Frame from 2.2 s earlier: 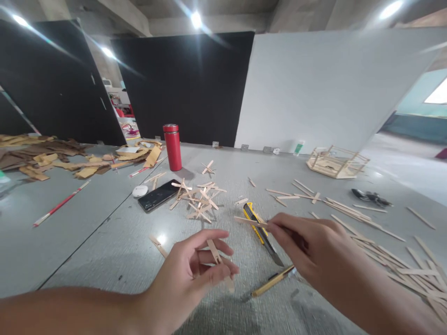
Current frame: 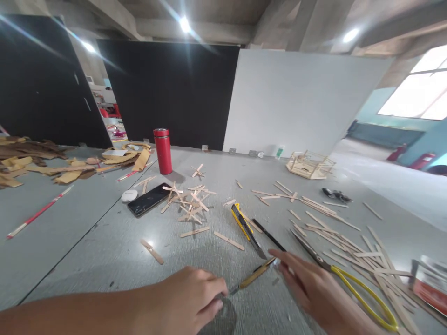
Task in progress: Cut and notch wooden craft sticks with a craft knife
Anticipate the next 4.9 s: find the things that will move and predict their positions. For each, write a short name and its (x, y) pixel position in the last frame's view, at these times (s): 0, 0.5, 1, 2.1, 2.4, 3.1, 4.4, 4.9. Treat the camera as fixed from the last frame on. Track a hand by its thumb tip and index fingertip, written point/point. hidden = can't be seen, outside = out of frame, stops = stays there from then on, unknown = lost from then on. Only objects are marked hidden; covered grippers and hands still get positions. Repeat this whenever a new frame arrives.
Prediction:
plain wooden craft stick: hidden hidden hidden (246, 315) (223, 278) (218, 287) stops
slim gold craft knife: (255, 274) (255, 274) (255, 274) (255, 274) (258, 276) hidden (300, 230) (302, 231)
red and yellow handled scissors: (328, 268) (328, 268) (328, 268) (328, 268) (328, 268) (328, 268) (345, 260) (360, 282)
left hand: (219, 302)/(226, 308) (217, 302)/(228, 304) (215, 304)/(227, 303) (240, 319)/(234, 324) (229, 279)/(222, 301) (213, 274)/(214, 290) (195, 238)/(196, 227) unknown
right hand: (282, 262)/(267, 253) (299, 260)/(286, 242) (336, 248)/(334, 241) unknown

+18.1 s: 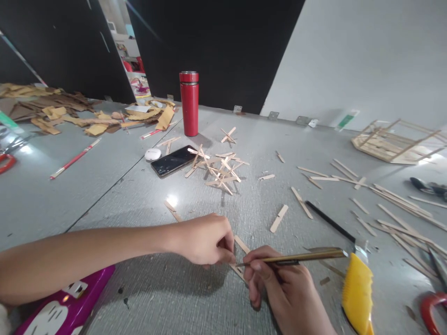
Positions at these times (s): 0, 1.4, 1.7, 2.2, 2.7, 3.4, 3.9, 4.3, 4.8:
slotted wooden craft stick: (237, 270) (236, 271) (239, 268) (240, 267) (241, 268) (242, 268) (242, 261) (240, 255) (242, 256)
slim gold craft knife: (297, 259) (292, 269) (310, 308) (320, 287) (331, 274) (289, 261) (258, 263) (252, 261) (249, 260)
left hand: (235, 262)/(227, 270) (236, 264)/(228, 271) (236, 259)/(227, 267) (235, 262)/(227, 266) (235, 263)/(226, 265) (236, 263)/(225, 263) (235, 250)/(222, 262) stops
right hand: (253, 256)/(243, 277) (243, 263)/(243, 285) (257, 271)/(259, 298) (271, 249)/(266, 241) (302, 224)/(285, 219) (285, 260)/(267, 233) (298, 294)/(255, 263) (286, 299)/(248, 256) (288, 302)/(249, 258)

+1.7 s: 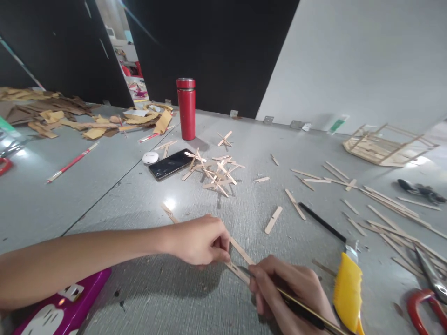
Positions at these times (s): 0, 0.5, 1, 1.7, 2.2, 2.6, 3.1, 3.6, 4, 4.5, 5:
slotted wooden craft stick: (234, 269) (235, 268) (236, 268) (237, 269) (236, 261) stops
slim gold craft knife: (300, 305) (309, 284) (319, 271) (281, 260) (252, 263) (247, 261) (245, 261) (243, 261) hidden hidden hidden
left hand: (231, 260)/(222, 268) (230, 263)/(222, 267) (230, 264)/(222, 266) (231, 264)/(220, 264) (230, 251)/(217, 263) stops
right hand: (251, 271)/(253, 297) (264, 249)/(260, 241) (291, 224)/(277, 220) (277, 259)/(261, 234) (291, 293)/(250, 263) (280, 299)/(243, 257) (282, 302)/(244, 258) (283, 303)/(246, 258) (273, 286)/(238, 256) (277, 291)/(240, 256) (279, 296)/(243, 259)

